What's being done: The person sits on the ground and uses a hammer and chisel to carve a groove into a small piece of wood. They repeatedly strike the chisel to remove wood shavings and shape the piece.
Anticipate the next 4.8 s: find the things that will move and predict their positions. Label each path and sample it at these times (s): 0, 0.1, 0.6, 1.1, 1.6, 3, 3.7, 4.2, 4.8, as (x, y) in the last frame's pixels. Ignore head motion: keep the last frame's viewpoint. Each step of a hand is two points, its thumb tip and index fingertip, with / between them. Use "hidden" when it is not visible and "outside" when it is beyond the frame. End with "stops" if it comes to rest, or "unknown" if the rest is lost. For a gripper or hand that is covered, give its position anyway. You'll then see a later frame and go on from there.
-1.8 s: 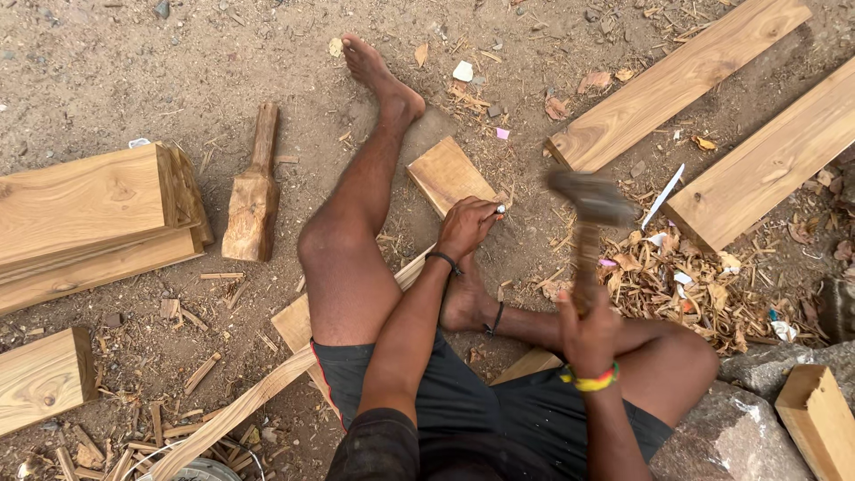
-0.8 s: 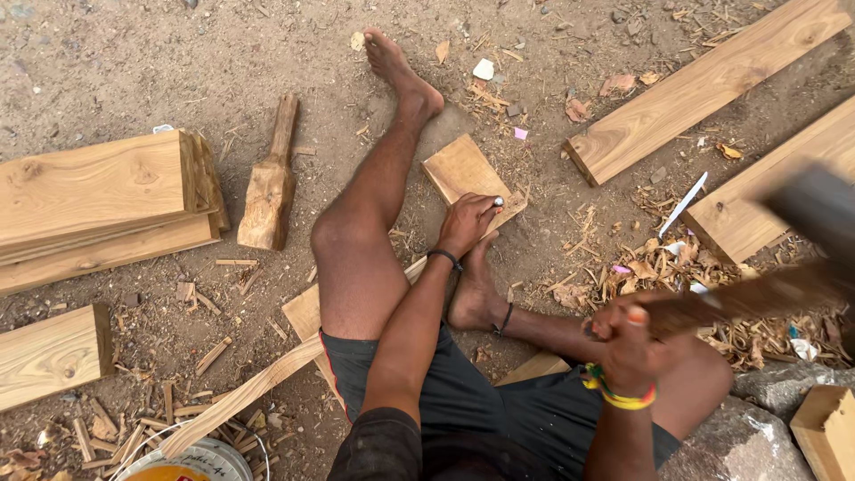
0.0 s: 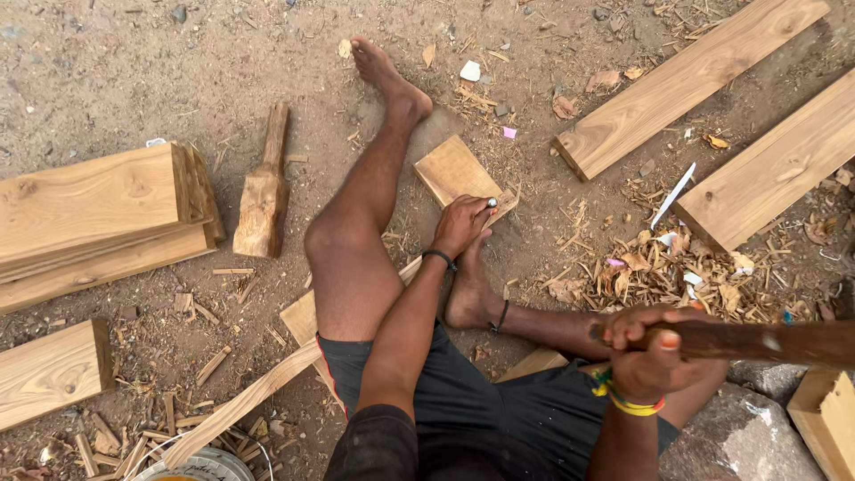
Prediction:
metal hammer with wooden handle: (788, 342) (797, 349) (566, 237) (789, 333) (552, 227) (794, 341) (633, 249) (757, 299) (566, 275)
right hand: (666, 331)/(668, 316) (684, 327)/(691, 312) (551, 302)/(560, 310) (669, 331)/(668, 310) (544, 294)/(557, 305) (668, 339)/(673, 314) (589, 310)/(592, 308) (629, 310)/(630, 296) (552, 320)/(554, 333)

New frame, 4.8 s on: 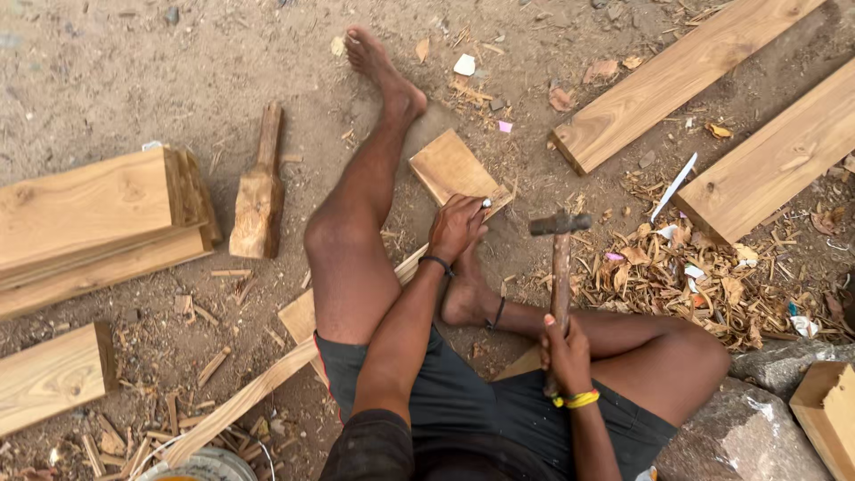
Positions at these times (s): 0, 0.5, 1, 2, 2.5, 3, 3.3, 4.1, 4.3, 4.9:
metal hammer with wooden handle: (561, 271) (582, 287) (557, 274) (538, 234) (804, 337) (549, 235) (741, 261) (663, 240) (777, 290) (531, 235)
metal chisel: (485, 204) (484, 183) (481, 190) (489, 196) (496, 193) (497, 196) (497, 200) (482, 193) (483, 201) (484, 202)
left hand: (484, 211)/(485, 199) (488, 188)/(487, 181) (482, 198)/(484, 188) (490, 200)/(494, 188) (496, 198)/(497, 192) (494, 202)/(495, 194) (500, 206)/(500, 199) (484, 200)/(487, 191) (485, 207)/(486, 197) (487, 206)/(488, 198)
right hand: (548, 318)/(549, 330) (555, 328)/(560, 338) (538, 328)/(546, 336) (538, 293)/(553, 294) (710, 332)/(713, 306) (540, 301)/(552, 307) (626, 306)/(636, 298) (603, 301)/(612, 301) (656, 313)/(662, 309) (530, 294)/(547, 298)

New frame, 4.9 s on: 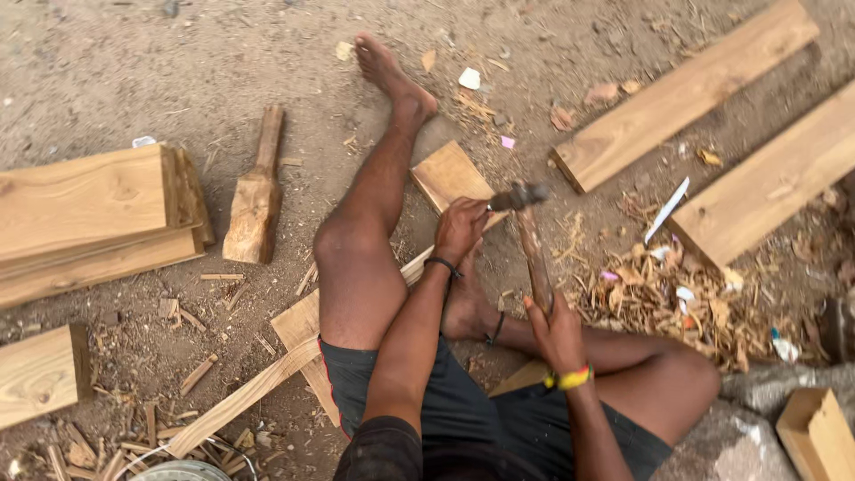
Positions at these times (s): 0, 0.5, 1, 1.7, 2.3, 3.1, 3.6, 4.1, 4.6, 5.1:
metal hammer with wooden handle: (532, 243) (794, 326) (552, 244) (667, 260) (567, 287) (763, 319) (568, 228) (776, 360) (520, 244) (770, 326)
right hand: (528, 302)/(545, 306) (690, 327)/(683, 315) (544, 297)/(559, 292) (595, 302)/(608, 300) (552, 334)/(559, 344) (652, 325)/(655, 311) (545, 296)/(553, 305) (699, 345)/(706, 317) (521, 304)/(535, 310) (660, 327)/(666, 304)

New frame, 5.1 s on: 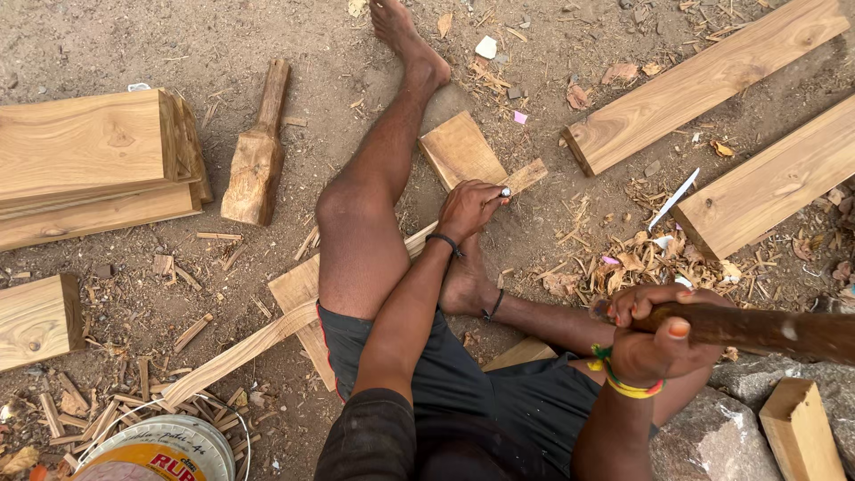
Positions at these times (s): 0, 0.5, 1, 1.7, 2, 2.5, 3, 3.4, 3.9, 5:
metal hammer with wooden handle: (795, 331) (541, 241) (737, 250) (545, 228) (732, 268) (525, 229) (763, 289) (536, 234) (546, 270) (521, 289)
metal chisel: (502, 194) (483, 186) (488, 184) (485, 191) (485, 183) (483, 194) (489, 190) (492, 197) (498, 194) (494, 177)
left hand: (503, 201)/(504, 193) (486, 191)/(485, 183) (486, 191)/(489, 184) (485, 199)/(486, 189) (487, 189)/(488, 183) (483, 197)/(487, 189) (488, 196)/(490, 187) (489, 203)/(493, 193) (496, 201)/(499, 191) (498, 183)/(497, 176)
right hand: (679, 325)/(686, 302) (537, 301)/(542, 306) (615, 292)/(630, 283) (533, 295)/(550, 292) (604, 299)/(620, 299) (544, 281)/(565, 270) (629, 299)/(641, 300) (533, 292)/(551, 282) (526, 312)/(529, 322) (504, 318)/(511, 324)

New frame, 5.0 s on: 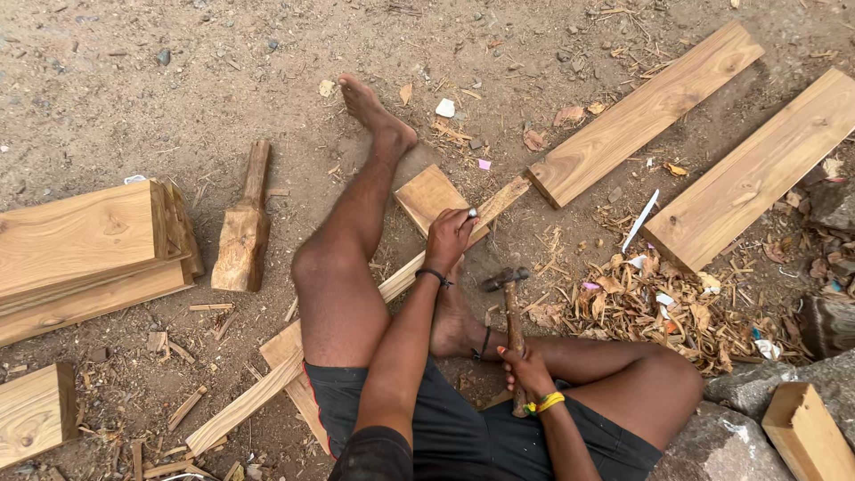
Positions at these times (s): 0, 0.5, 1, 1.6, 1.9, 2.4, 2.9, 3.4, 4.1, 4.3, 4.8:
metal hammer with wooden handle: (513, 318) (615, 257) (568, 272) (612, 237) (747, 292) (527, 249) (753, 316) (561, 249) (770, 348) (766, 343) (539, 263)
metal chisel: (470, 214) (458, 213) (462, 201) (479, 214) (480, 215) (477, 217) (485, 219) (483, 221) (488, 224) stops
left hand: (475, 219)/(473, 212) (460, 218)/(458, 213) (465, 209)/(466, 203) (480, 219)/(480, 210) (477, 220)/(479, 212) (477, 222)/(478, 211) (483, 226)/(484, 219) (482, 227)/(483, 219) (488, 230)/(491, 222) stops
right hand: (500, 349)/(508, 355) (563, 320)/(569, 315) (537, 329)/(545, 332) (552, 296)/(566, 294) (630, 280)/(655, 273) (525, 313)/(541, 303) (646, 299)/(666, 297) (540, 312)/(558, 312) (698, 320)/(729, 317) (698, 321)/(723, 313) (544, 321)/(563, 321)

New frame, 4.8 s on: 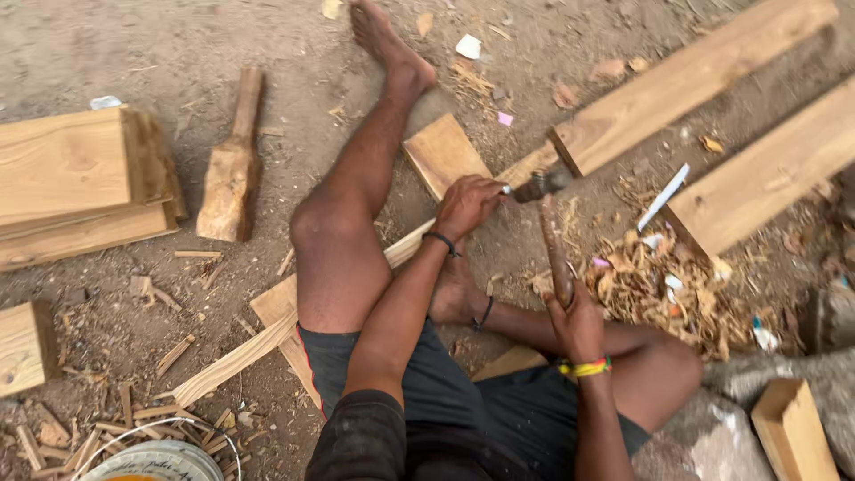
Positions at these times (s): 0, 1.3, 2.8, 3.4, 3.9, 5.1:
metal hammer with wooden handle: (550, 232) (609, 244) (581, 208) (767, 261) (598, 241) (691, 221)
metal chisel: (504, 191) (484, 174) (492, 180) (502, 183) (503, 188) (491, 187)
left hand: (503, 198)/(506, 187) (484, 181)/(485, 174) (495, 187)/(497, 181) (500, 189)/(504, 181) (499, 196)/(504, 186) (492, 193)/(495, 186)
right hand: (548, 293)/(567, 294) (570, 289)/(575, 293) (554, 256)/(565, 256) (651, 259)/(665, 256) (565, 278)/(579, 275) (617, 268)/(623, 270)

